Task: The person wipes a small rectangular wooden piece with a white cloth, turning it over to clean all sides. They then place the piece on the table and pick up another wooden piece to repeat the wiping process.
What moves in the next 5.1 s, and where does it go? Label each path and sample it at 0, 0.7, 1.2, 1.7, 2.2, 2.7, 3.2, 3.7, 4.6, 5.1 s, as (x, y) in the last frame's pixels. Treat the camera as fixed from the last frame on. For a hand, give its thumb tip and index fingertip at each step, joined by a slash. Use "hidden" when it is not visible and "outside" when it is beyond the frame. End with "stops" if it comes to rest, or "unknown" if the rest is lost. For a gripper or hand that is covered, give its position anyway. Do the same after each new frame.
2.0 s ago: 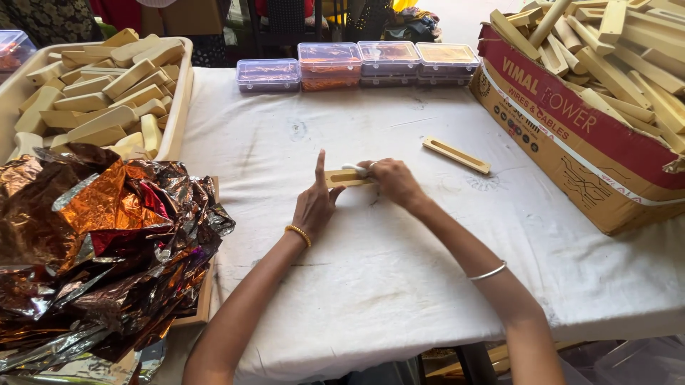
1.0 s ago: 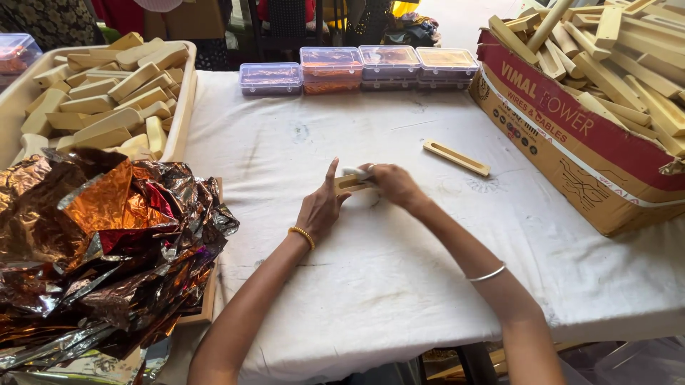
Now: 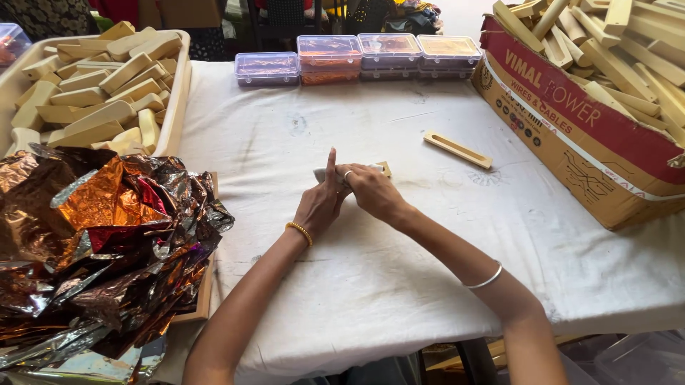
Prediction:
grooved rectangular wooden piece: (361, 171) (354, 176) (360, 178) (358, 181) (348, 185) (361, 177) (349, 183) (360, 179) (347, 181) (358, 171)
white cloth: (325, 175) (336, 175) (343, 180) (375, 182) (362, 188) (347, 184) (346, 181) (368, 170) (344, 179) (346, 174)
left hand: (351, 189)/(328, 151) (352, 189)/(330, 152) (350, 188)/(330, 152) (352, 195)/(345, 161) (357, 195)/(336, 155) (359, 198)/(337, 153) (358, 195)/(336, 155) (358, 196)/(341, 158) (355, 193)/(339, 157) (346, 188)/(335, 153)
right hand: (348, 175)/(336, 166) (349, 175)/(343, 167) (344, 186)/(340, 174) (380, 174)/(375, 169) (355, 178)/(348, 172) (347, 185)/(343, 177) (354, 180)/(345, 173) (376, 171)/(366, 166) (349, 184)/(341, 171) (347, 176)/(342, 168)

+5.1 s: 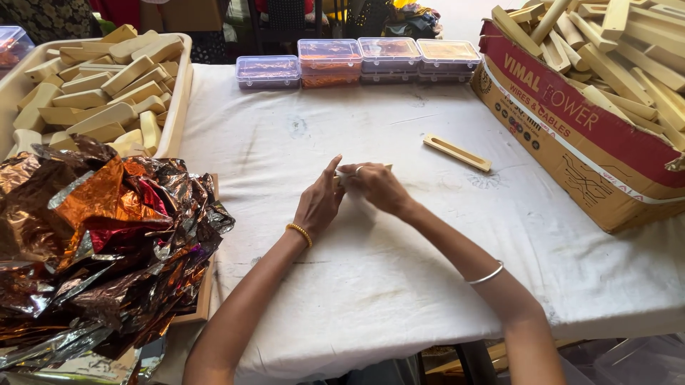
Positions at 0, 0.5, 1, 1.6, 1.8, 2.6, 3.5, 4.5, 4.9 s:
grooved rectangular wooden piece: (359, 173) (356, 175) (341, 182) (367, 181) (358, 190) (348, 188) (360, 184) (344, 194) (355, 188)
white cloth: (347, 176) (377, 187) (357, 204) (354, 219) (365, 178) (375, 173) (365, 177) (372, 179) (368, 191)
left hand: (346, 190)/(336, 155) (343, 186)/(342, 169) (335, 182)/(331, 176) (345, 189)/(349, 175) (338, 191)/(350, 174) (327, 187)/(342, 165) (348, 193)/(339, 160) (350, 188)/(337, 161) (329, 191)/(341, 161)
right hand: (348, 179)/(342, 171) (376, 170)/(367, 162) (349, 180)/(344, 171) (339, 197)/(342, 199) (366, 176)/(362, 172) (351, 185)/(348, 172) (343, 196)/(334, 181) (341, 190)/(337, 176) (363, 176)/(361, 172)

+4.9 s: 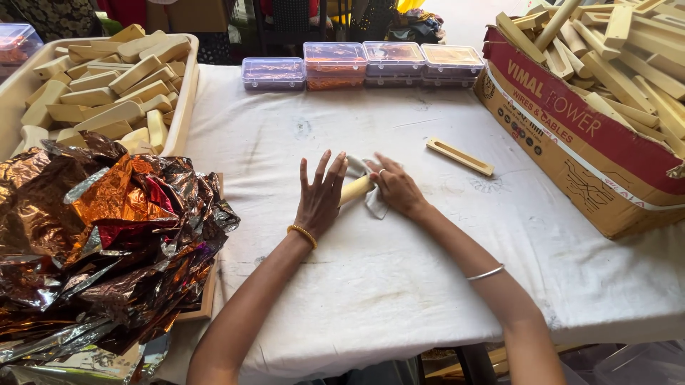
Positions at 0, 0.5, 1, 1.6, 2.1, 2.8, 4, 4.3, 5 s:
grooved rectangular wooden piece: (359, 187) (355, 191) (364, 183) (366, 184) (354, 187) (351, 181) (369, 185) (371, 188) (369, 174)
white cloth: (371, 190) (365, 205) (374, 186) (373, 187) (356, 174) (368, 182) (379, 180) (377, 182) (382, 171)
left hand: (332, 189)/(344, 160) (355, 192)/(346, 159) (347, 190)/(346, 160) (342, 195)/(334, 159) (340, 196)/(345, 181) (336, 194)/(343, 185) (361, 194)/(366, 198) (359, 199)/(354, 190) (358, 186)/(345, 205)
right hand: (366, 175)/(364, 171) (351, 193)/(345, 191) (341, 202)/(333, 194) (338, 200)/(330, 183) (369, 170)/(366, 164) (378, 161)/(370, 161) (396, 155)/(385, 160) (392, 157)/(383, 161) (404, 157)/(379, 157)

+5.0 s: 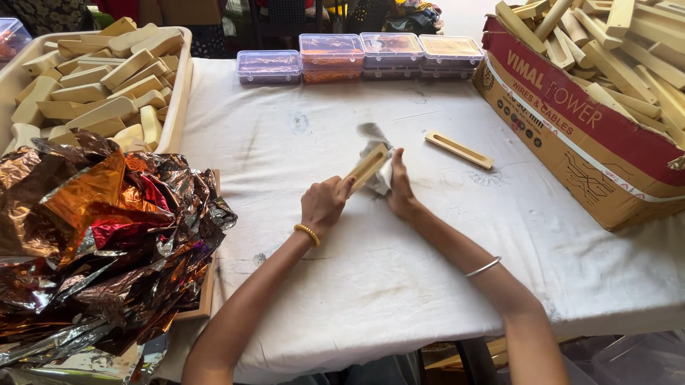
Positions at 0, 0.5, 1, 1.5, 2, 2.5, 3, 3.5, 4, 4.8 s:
grooved rectangular wooden piece: (365, 168) (364, 154) (373, 153) (369, 163) (371, 153) (364, 146) (361, 148) (367, 166) (367, 151) (368, 173)
white cloth: (379, 165) (349, 177) (364, 172) (371, 162) (361, 172) (355, 176) (347, 179) (382, 159) (359, 182) (382, 164)
left hand: (354, 180)/(341, 199) (345, 184)/(343, 180) (354, 188)/(346, 195) (358, 193)/(346, 202) (353, 185)/(343, 198) (349, 184)/(341, 189) (349, 191)/(340, 185) (356, 194)/(345, 202) (350, 197)/(342, 178) (357, 200)/(345, 205)
right hand: (401, 150)/(376, 151) (360, 168)/(351, 172) (378, 161)/(371, 155) (379, 156)/(365, 155) (371, 161)/(361, 171) (364, 167)/(350, 159) (354, 173)/(346, 171) (382, 160)/(371, 150) (364, 172)/(352, 165) (388, 154)/(369, 156)

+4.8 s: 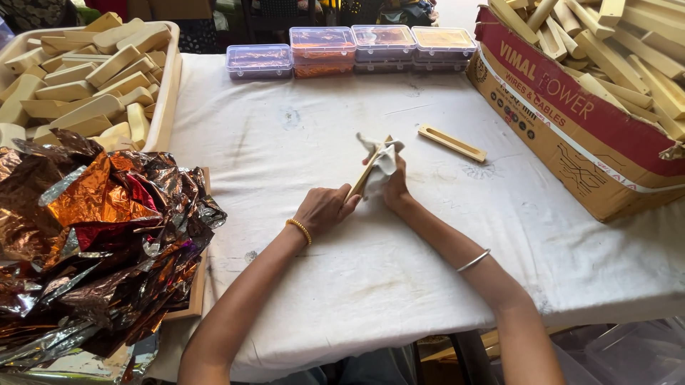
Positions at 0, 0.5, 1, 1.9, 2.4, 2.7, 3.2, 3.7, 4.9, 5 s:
grooved rectangular wooden piece: (367, 170) (365, 150) (362, 146) (365, 161) (366, 160) (368, 159) (370, 153) (369, 161) (327, 168) (334, 175)
white cloth: (381, 161) (355, 180) (354, 179) (371, 167) (371, 165) (369, 170) (365, 174) (374, 170) (341, 192) (342, 190)
left hand: (356, 197)/(344, 202) (351, 189)/(339, 190) (352, 188)/(342, 190) (352, 189)/(345, 196) (355, 192)/(345, 197) (354, 192)/(348, 188) (354, 194)/(345, 183) (357, 196)/(349, 184) (331, 174)/(298, 139) (329, 171)/(316, 149)
right hand: (387, 151)/(368, 153) (362, 169)/(357, 175) (362, 169)/(357, 174) (379, 152)/(363, 155) (379, 154)/(361, 159) (373, 159)/(358, 169) (371, 163)/(355, 168) (378, 157)/(362, 167) (342, 192)/(342, 172) (340, 192)/(341, 172)

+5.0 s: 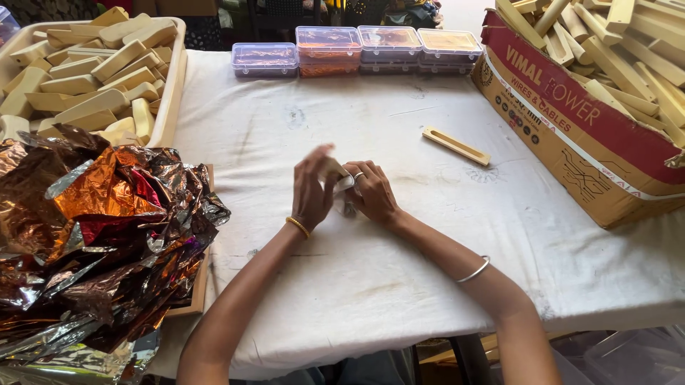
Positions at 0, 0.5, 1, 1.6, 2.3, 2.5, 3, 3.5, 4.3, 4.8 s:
grooved rectangular wooden piece: (338, 172) (346, 167) (347, 168) (343, 168) (334, 167) (337, 169) (333, 166) (326, 167) (358, 178) (353, 172)
white cloth: (346, 187) (351, 178) (351, 174) (350, 173) (351, 177) (345, 176) (344, 176) (349, 175) (370, 157) (369, 156)
left hand: (333, 168)/(320, 145) (343, 168)/(347, 156) (354, 178)/(346, 159) (340, 169)/(339, 161) (311, 159)/(313, 157) (327, 164)/(328, 159) (317, 156)/(313, 156) (295, 153)/(300, 156) (353, 182)/(351, 170) (345, 175)/(346, 165)
right hand: (344, 189)/(345, 168) (340, 181)/(346, 168) (345, 176)/(348, 159) (349, 172)/(347, 155) (360, 170)/(356, 158) (348, 175)/(346, 158) (346, 173)/(346, 156) (356, 169)/(353, 156) (386, 148)/(380, 150) (381, 149)/(379, 133)

